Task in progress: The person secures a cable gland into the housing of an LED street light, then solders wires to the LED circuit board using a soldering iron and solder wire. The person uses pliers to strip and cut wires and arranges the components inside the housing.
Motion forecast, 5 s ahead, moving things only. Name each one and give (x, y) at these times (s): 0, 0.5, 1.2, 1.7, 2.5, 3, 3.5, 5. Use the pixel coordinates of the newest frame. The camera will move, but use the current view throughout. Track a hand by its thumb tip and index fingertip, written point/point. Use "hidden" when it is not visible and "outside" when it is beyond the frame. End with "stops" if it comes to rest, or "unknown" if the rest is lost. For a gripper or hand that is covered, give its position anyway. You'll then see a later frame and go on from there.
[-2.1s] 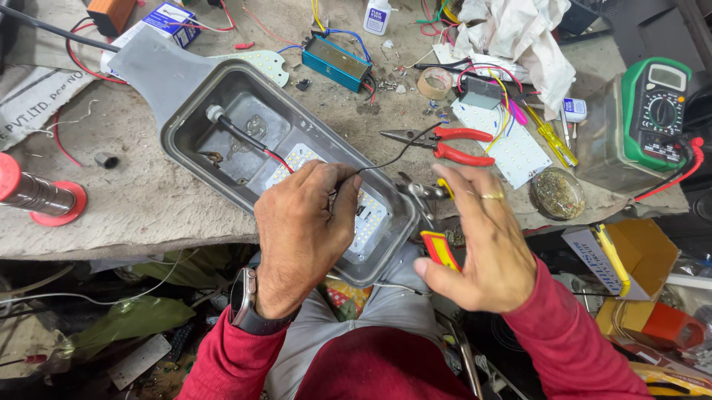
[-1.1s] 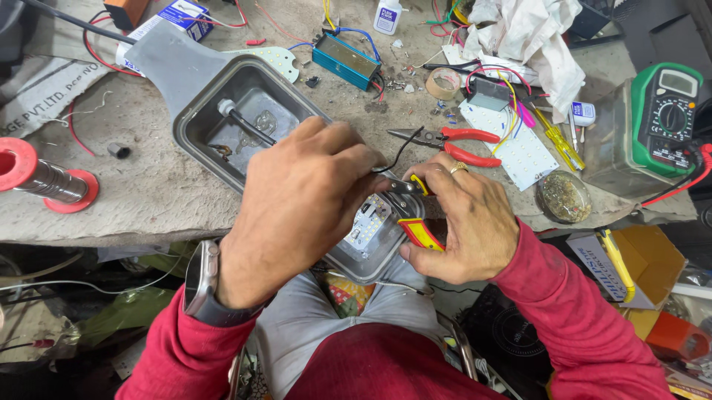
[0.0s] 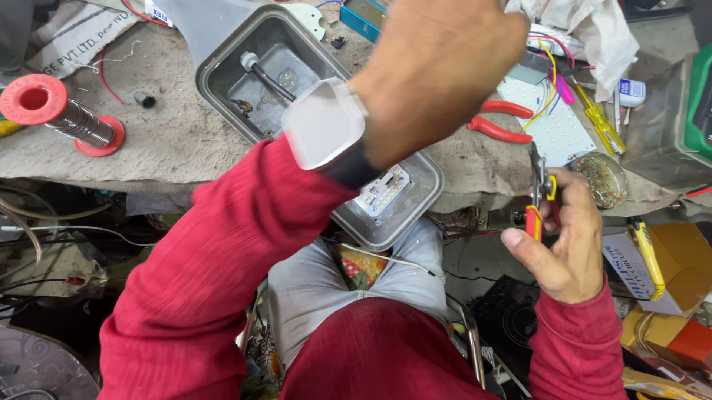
red and yellow wire stripper: (538, 198) (521, 211) (420, 202) (411, 193) (409, 171) (481, 61) (483, 72) (483, 72)
short black wire piece: (439, 71) (450, 84) stops
round tin of soldering flux: (599, 180) (599, 180) (599, 180) (599, 180) (599, 180) (599, 180) (599, 180) (380, 180)
black cable with red and black leads: (278, 89) (297, 106) (286, 96) (289, 95) (290, 95) (289, 88) (310, 121) (283, 97)
left hand: (467, 52)/(475, 49) (351, 181)/(369, 163) (357, 139)/(354, 127) (356, 150)/(357, 133) (361, 131)/(350, 143) (358, 138)/(360, 115) (336, 166)/(352, 152) (342, 180)/(354, 146)
right hand: (509, 234)/(539, 176) (488, 251)/(517, 186) (401, 236)/(423, 153) (393, 230)/(404, 154) (396, 201)/(409, 151) (454, 86)/(507, 19) (602, 201)/(694, 195) (395, 216)/(389, 105)

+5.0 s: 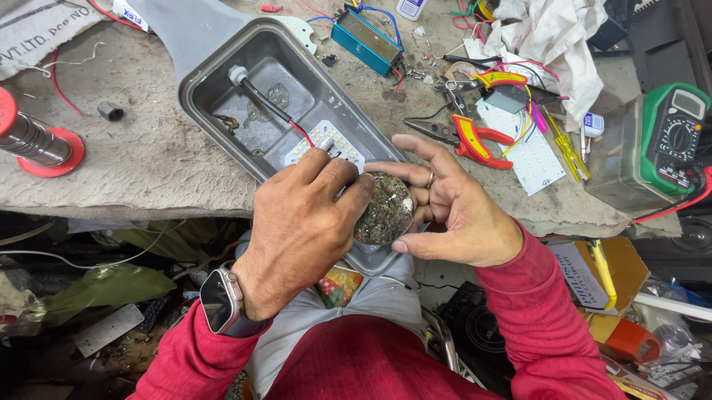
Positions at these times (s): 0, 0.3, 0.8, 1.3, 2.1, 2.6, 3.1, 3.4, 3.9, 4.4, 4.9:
round tin of soldering flux: (383, 208) (382, 209) (378, 213) (379, 215) (377, 216) (499, 213) (553, 172) stops
yellow soldering iron: (601, 267) (601, 267) (601, 267) (601, 267) (601, 267) (601, 267) (601, 267) (601, 267) (601, 267) (550, 275) (479, 286)
black cable with red and black leads: (293, 122) (293, 125) (296, 124) (296, 123) (300, 121) (295, 136) (313, 125) (313, 126) (310, 122) (303, 121) (296, 120)
left hand: (353, 210)/(367, 178) (356, 210)/(369, 179) (347, 207)/(369, 176) (355, 212)/(373, 179) (355, 209)/(375, 178) (323, 212)/(358, 191) (370, 216)/(372, 203) (373, 210)/(370, 205) (369, 208)/(365, 207) (361, 209)/(357, 209) (355, 215)/(352, 207)
right hand: (403, 247)/(399, 137) (400, 250)/(394, 140) (400, 251)/(394, 147) (397, 254)/(393, 148) (396, 257)/(395, 150) (498, 254)/(547, 175) (541, 206)/(612, 186) (583, 245)/(634, 245) (640, 289)/(607, 272) (665, 324)/(660, 320) (488, 298)/(501, 271)

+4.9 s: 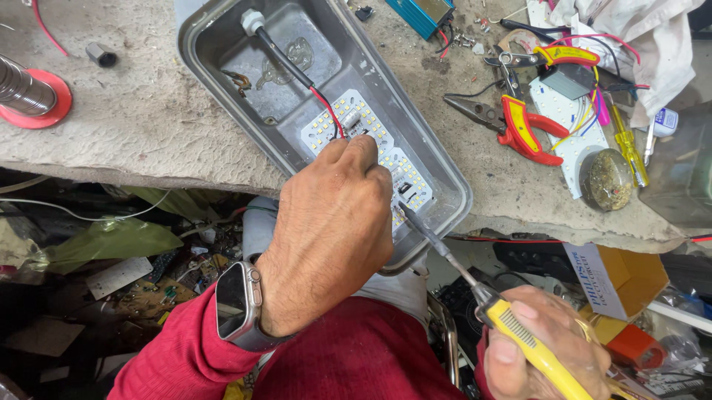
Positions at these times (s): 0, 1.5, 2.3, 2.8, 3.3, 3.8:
yellow soldering iron: (503, 316) (495, 312) (472, 306) (515, 322) (523, 316) (614, 307)
left hand: (371, 213)/(368, 204) (371, 212)/(371, 199) (374, 210)/(371, 197) (373, 212)/(371, 200) (375, 212)/(370, 201) (310, 204)/(343, 174)
right hand: (512, 333)/(534, 305) (504, 324)/(525, 298) (473, 313)/(492, 287) (519, 341)/(546, 322) (529, 334)/(551, 303) (612, 347)/(640, 314)

